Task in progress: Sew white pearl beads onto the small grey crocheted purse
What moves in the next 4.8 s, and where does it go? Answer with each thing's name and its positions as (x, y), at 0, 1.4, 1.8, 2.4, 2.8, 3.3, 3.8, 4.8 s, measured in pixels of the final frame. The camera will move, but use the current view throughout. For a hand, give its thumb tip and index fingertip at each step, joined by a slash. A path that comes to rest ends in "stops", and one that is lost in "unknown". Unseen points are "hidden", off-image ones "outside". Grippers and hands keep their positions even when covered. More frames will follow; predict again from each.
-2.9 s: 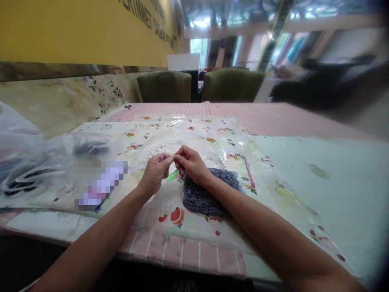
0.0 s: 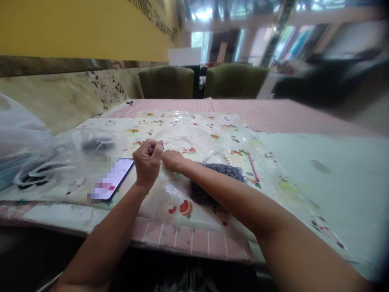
left hand: (160, 143)/(161, 152) (165, 157)/(165, 157) (155, 171)/(155, 174) (157, 163)/(157, 160) (156, 162)/(154, 164) (157, 159)/(156, 165) (175, 159)/(175, 159) (196, 171)/(200, 175)
right hand: (161, 162)/(161, 163) (190, 150)/(189, 149) (186, 159)/(180, 159) (184, 173)/(179, 179) (184, 174)/(180, 179) (182, 174)/(178, 179) (182, 175)/(179, 180) (210, 168)/(211, 171)

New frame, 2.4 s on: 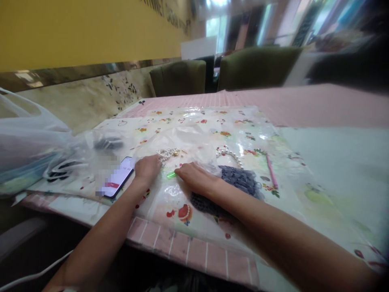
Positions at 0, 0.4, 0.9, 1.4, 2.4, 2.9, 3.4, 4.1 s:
left hand: (160, 163)/(161, 159) (159, 162)/(158, 163) (159, 159)/(158, 165) (178, 159)/(178, 159) (194, 175)/(200, 178) (211, 177)/(216, 176) (200, 167)/(206, 164) (209, 175)/(216, 173)
right hand: (185, 175)/(181, 180) (185, 175)/(181, 181) (183, 176)/(180, 181) (183, 176)/(180, 181) (208, 172)/(210, 176) (227, 172)/(230, 175) (242, 182)/(243, 183) (247, 176)/(247, 176)

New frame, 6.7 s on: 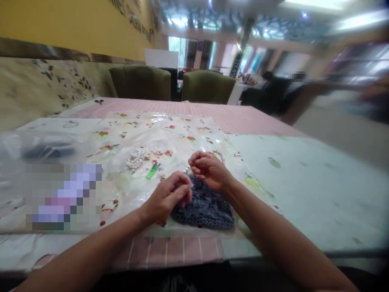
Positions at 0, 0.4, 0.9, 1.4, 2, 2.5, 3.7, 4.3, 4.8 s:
green lighter: (153, 170) (150, 173) (147, 155) (169, 161) (181, 170) (174, 166) (178, 169) (171, 162) (171, 165)
left hand: (189, 185)/(188, 188) (187, 203)/(192, 205) (179, 197)/(185, 195) (166, 164)/(166, 163) (168, 170)/(171, 170) (168, 165)/(169, 165) (171, 166)/(172, 166) (162, 159)/(161, 160) (163, 160)/(162, 161)
right hand: (193, 162)/(195, 159) (148, 170)/(156, 169) (150, 160)/(155, 163) (169, 162)/(173, 173) (193, 151)/(194, 162) (190, 150)/(192, 151) (178, 159)/(176, 176) (198, 207)/(203, 206) (199, 208)/(202, 211)

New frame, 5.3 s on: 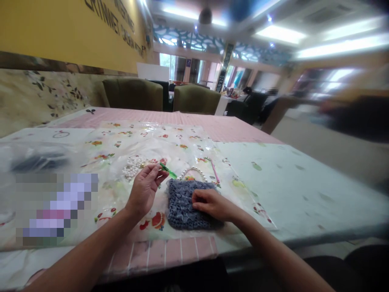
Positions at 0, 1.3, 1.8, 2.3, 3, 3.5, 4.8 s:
green lighter: (168, 170) (169, 167) (178, 173) stops
left hand: (161, 167)/(160, 168) (167, 171)/(168, 171) (170, 174)/(171, 175) (170, 174)/(165, 170) stops
right hand: (195, 206)/(197, 208) (170, 167)/(168, 178) (174, 161)/(177, 181) (176, 163)/(181, 182) (177, 164)/(182, 180) stops

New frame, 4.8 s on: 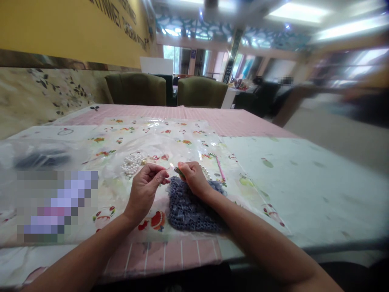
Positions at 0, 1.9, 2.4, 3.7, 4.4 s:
green lighter: (179, 172) (234, 170) stops
thin sewing needle with thread: (170, 170) (170, 169) (172, 171) (176, 176) (177, 177)
left hand: (166, 171)/(164, 171) (170, 172)/(166, 173) (171, 174)/(168, 175) (175, 179)/(171, 181) (175, 181)/(172, 182)
right hand: (178, 163)/(186, 178) (240, 152)/(238, 153) (186, 158)/(189, 162) (181, 176)/(183, 178) (180, 176)/(183, 179)

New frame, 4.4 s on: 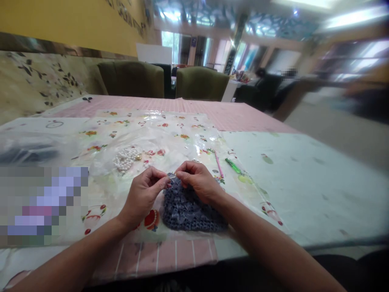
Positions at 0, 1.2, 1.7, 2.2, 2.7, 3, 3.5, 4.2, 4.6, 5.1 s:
thin sewing needle with thread: (171, 175) (172, 174) (165, 169) (163, 168) (163, 167) (163, 167) (162, 167) (174, 184) (171, 179) (165, 169)
white pearl bead: (175, 174) (176, 172) (180, 168) hidden hidden hidden hidden hidden hidden (171, 181)
left hand: (170, 179)/(166, 180) (171, 176)/(166, 177) (164, 172)/(161, 174) (162, 171)/(158, 173) (160, 171)/(157, 172) (160, 170)/(157, 171) (160, 170)/(157, 171) (171, 188)/(168, 188) (168, 184)/(166, 184) (162, 173)/(159, 172)
right hand: (174, 174)/(179, 177) (174, 170)/(179, 176) (178, 165)/(183, 172) (178, 175)/(180, 179) (175, 179)/(175, 183) (174, 181)/(174, 184) (177, 177)/(177, 180) (177, 165)/(177, 169) (180, 142)/(182, 146) (230, 164)/(233, 164)

